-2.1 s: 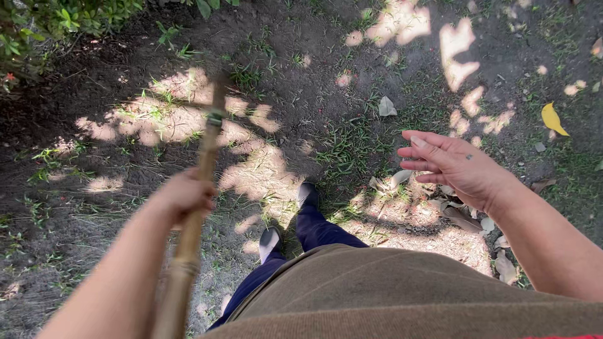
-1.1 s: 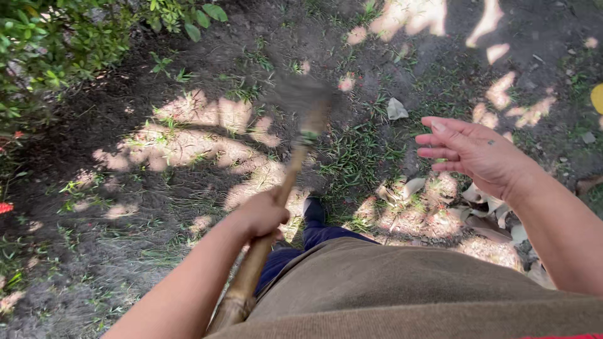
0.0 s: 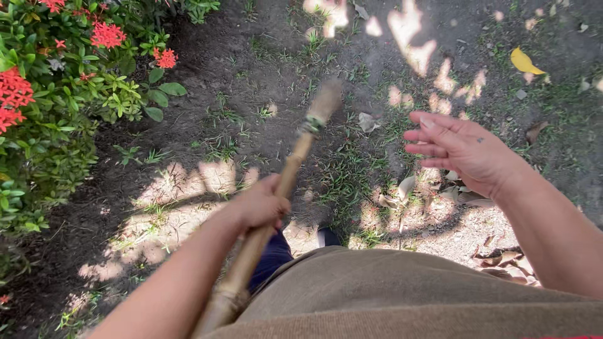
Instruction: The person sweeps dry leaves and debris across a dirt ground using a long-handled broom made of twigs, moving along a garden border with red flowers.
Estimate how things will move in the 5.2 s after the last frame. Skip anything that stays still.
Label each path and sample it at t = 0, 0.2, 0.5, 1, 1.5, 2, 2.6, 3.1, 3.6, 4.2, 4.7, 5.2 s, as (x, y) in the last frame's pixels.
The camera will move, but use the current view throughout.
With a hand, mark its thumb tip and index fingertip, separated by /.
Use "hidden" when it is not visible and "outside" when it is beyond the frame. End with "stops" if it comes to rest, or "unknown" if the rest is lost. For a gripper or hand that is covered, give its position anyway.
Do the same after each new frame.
bamboo-handled twig broom: (279, 202) (196, 171) (194, 164) (228, 129) (311, 103) (290, 27) (368, 19) outside outside outside outside outside
left hand: (288, 209)/(287, 187) (212, 167)/(212, 148) (209, 163)/(209, 152) (248, 128)/(252, 109) (324, 106)/(318, 99) (306, 28)/(302, 21) (381, 20)/(381, 11) outside outside outside outside outside
right hand: (424, 120)/(414, 116) (417, 127)/(408, 124) (415, 135)/(407, 132) (423, 101)/(413, 104) (481, 13)/(467, 33) outside/(499, 8) outside outside outside outside outside outside

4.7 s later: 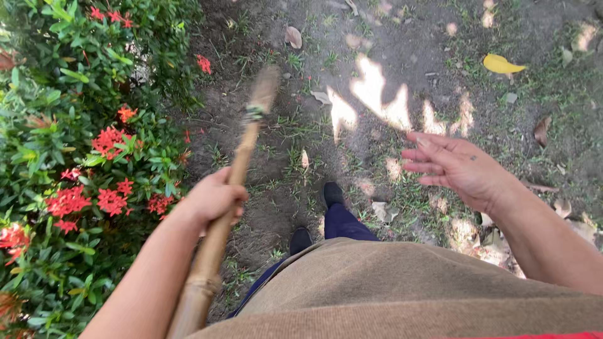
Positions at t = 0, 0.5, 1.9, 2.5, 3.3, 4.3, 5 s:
bamboo-handled twig broom: (229, 196) (224, 170) (302, 85) (221, 81) (248, 164) (238, 100) (170, 52)
left hand: (246, 197)/(246, 174) (241, 165)/(235, 157) (317, 86)/(311, 68) (234, 80)/(229, 71) (266, 159)/(255, 150) (253, 92)/(248, 85) (192, 44)/(189, 40)
right hand: (421, 138)/(410, 138) (452, 78)/(436, 84) outside outside/(392, 10) (441, 39)/(425, 52) (410, 14)/(403, 33) outside/(376, 10)

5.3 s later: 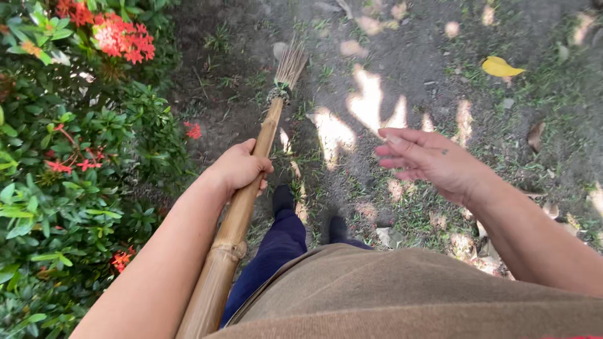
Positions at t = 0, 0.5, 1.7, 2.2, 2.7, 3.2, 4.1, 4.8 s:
bamboo-handled twig broom: (254, 171) (252, 232) outside outside outside outside outside (490, 325)
pale gray-green leaf: (314, 118) (314, 118) (314, 118) (314, 118) (314, 118) (314, 118) (314, 118) (448, 132)
left hand: (271, 170)/(269, 153) (263, 242)/(240, 196) outside outside outside outside outside (176, 261)/(201, 196)
right hand: (394, 139)/(385, 133) (401, 253)/(385, 230) outside outside outside outside outside outside/(495, 306)

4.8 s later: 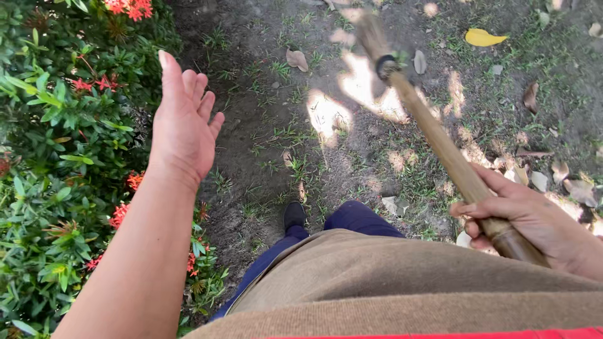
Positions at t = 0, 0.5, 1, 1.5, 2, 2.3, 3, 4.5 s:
bamboo-handled twig broom: (466, 181) (325, 141) (419, 96) (325, 98) (395, 90) (370, 144) (413, 126) (336, 11)
brown oval dry leaf: (297, 60) (297, 60) (297, 60) (297, 60) (297, 60) (297, 60) (297, 60) outside
left hand: (162, 58)/(188, 72) (89, 17)/(117, 49) outside/(155, 11) (96, 8)/(126, 51) (107, 28)/(134, 59) (124, 17)/(150, 52) outside/(175, 34) outside
right hand: (474, 205)/(472, 170) (320, 155)/(302, 128) (422, 112)/(414, 94) (320, 108)/(302, 86) (391, 102)/(376, 80) (370, 158)/(349, 131) (403, 127)/(396, 114) (327, 6)/(331, 5)

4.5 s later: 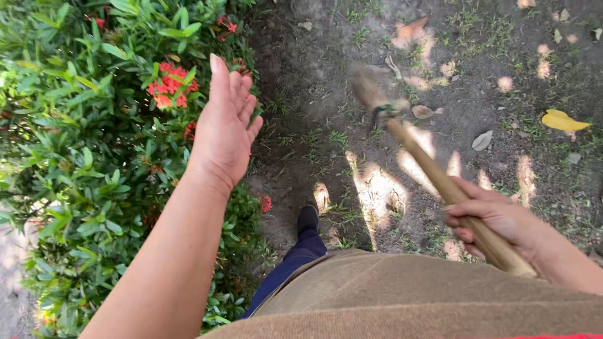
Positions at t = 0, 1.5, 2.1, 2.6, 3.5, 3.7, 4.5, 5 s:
bamboo-handled twig broom: (458, 202) (368, 161) (499, 73) (428, 82) (396, 38) (453, 22) outside outside
left hand: (214, 62)/(235, 73) (207, 24)/(217, 49) outside outside outside outside outside/(339, 25) outside/(370, 16)
right hand: (453, 207)/(446, 179) (359, 163)/(352, 148) (485, 69)/(471, 61) (417, 89)/(396, 74) (382, 42)/(374, 33) (443, 27)/(438, 19) outside outside

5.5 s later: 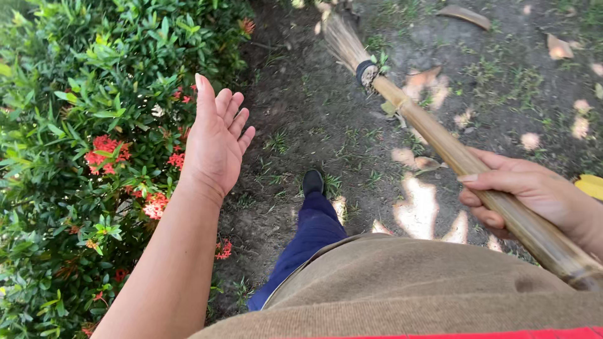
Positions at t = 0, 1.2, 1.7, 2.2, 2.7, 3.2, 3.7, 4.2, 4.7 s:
bamboo-handled twig broom: (481, 179) (368, 25) (392, 10) outside outside outside outside outside outside
left hand: (196, 80)/(227, 93) outside outside outside outside outside outside outside outside
right hand: (470, 182)/(455, 150) (365, 20)/(358, 24) (384, 6)/(378, 13) outside outside outside outside outside outside

